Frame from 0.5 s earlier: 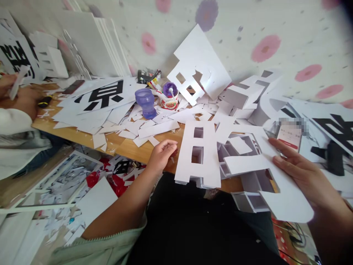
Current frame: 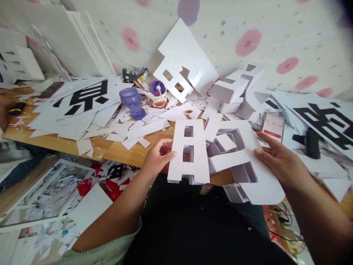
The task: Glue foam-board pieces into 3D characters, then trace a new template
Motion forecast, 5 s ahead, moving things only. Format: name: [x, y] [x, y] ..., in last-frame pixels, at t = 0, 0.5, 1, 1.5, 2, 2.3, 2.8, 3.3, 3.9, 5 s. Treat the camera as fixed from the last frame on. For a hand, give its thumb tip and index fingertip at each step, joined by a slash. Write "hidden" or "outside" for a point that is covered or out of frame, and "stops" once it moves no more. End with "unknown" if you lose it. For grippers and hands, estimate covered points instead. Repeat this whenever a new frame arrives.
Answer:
flat white foam 的 cutout: [218, 155] [213, 155] [213, 153] [211, 153] [209, 153] [211, 154] [215, 153] stops
left hand: [177, 152]/[173, 143] [177, 151]/[173, 142] [177, 151]/[172, 142] [177, 151]/[172, 142] [178, 151]/[173, 141] [175, 145]/[168, 132] [225, 169]/[232, 148] [224, 170]/[231, 147] [224, 169]/[230, 148] [220, 165]/[226, 151]
right hand: [249, 152]/[255, 133] [248, 150]/[251, 139] [247, 151]/[249, 140] [247, 151]/[248, 141] [244, 151]/[245, 141] [247, 148]/[247, 139] [235, 160]/[238, 141] [237, 161]/[238, 140] [235, 163]/[233, 146] [238, 166]/[236, 152]

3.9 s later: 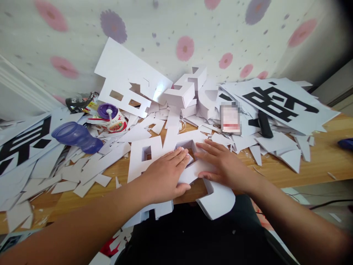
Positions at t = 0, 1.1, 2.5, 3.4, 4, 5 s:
left hand: [189, 188]/[192, 159] [187, 182]/[191, 162] [187, 185]/[192, 167] [192, 166]/[181, 140] [192, 168]/[182, 141] [193, 174]/[181, 153]
right hand: [200, 175]/[195, 155] [200, 180]/[196, 163] [190, 142]/[182, 130] [189, 140]/[182, 132] [194, 122]/[189, 117] [195, 140]/[191, 135]

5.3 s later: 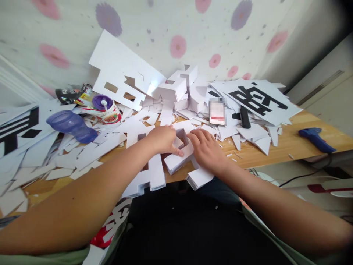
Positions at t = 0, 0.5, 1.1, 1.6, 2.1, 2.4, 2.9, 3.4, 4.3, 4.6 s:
left hand: [183, 155]/[174, 136] [180, 155]/[176, 134] [161, 164]/[157, 134] [154, 139]/[152, 128] [163, 128]/[156, 134] [162, 128]/[156, 135] [162, 128]/[155, 135] [155, 123]/[153, 127] [158, 152]/[154, 135] [161, 155]/[157, 137]
right hand: [193, 142]/[187, 134] [191, 148]/[180, 145] [182, 142]/[175, 142] [167, 136]/[160, 129] [169, 133]/[168, 122] [168, 133]/[167, 122] [168, 131]/[164, 123] stops

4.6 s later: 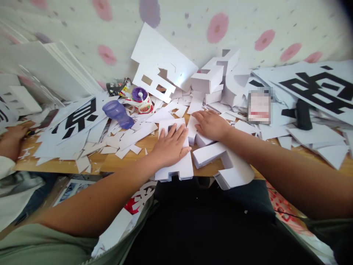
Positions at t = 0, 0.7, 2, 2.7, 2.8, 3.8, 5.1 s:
flat white foam 的 cutout: [196, 147] [196, 149] [196, 147] [184, 111] [181, 109] [178, 110] [144, 102]
white foam 的 shell with raised walls: [196, 158] [196, 158] [196, 158] [186, 120] [183, 117] [179, 116] [147, 109]
left hand: [190, 146]/[187, 129] [190, 148]/[190, 130] [164, 122]/[159, 115] [150, 132]/[135, 109] [150, 128]/[135, 107] [160, 131]/[158, 120] [127, 130]/[126, 124]
right hand: [196, 124]/[192, 116] [206, 139]/[201, 120] [232, 128]/[236, 115] [251, 120]/[270, 84] [244, 118]/[263, 83] [218, 129]/[222, 106] [228, 95]/[236, 82]

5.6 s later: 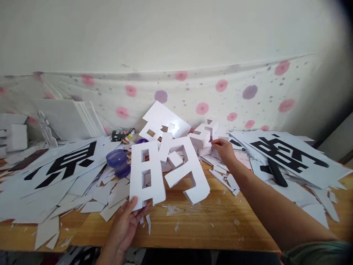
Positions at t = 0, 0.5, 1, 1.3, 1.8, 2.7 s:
flat white foam 的 cutout: [165, 169] [182, 183] [188, 185] stops
white foam 的 shell with raised walls: [167, 177] [182, 191] [187, 195] [187, 198] stops
white 3D foam radical piece: [199, 138] [199, 138] [199, 138] [199, 138] [204, 136] [156, 141]
white 3D foam cross-stroke character: [211, 132] [211, 132] [211, 132] [211, 132] [221, 136] [230, 139]
left hand: [140, 197]/[141, 193] [153, 205]/[153, 202] [159, 196]/[160, 204] [173, 166]/[167, 158] [200, 147]/[206, 132] [161, 179]/[168, 168]
right hand: [211, 142]/[212, 143] [235, 150]/[235, 149] [248, 155]/[249, 157] [226, 147]/[229, 143] [220, 148]/[220, 137] [241, 169]/[240, 156]

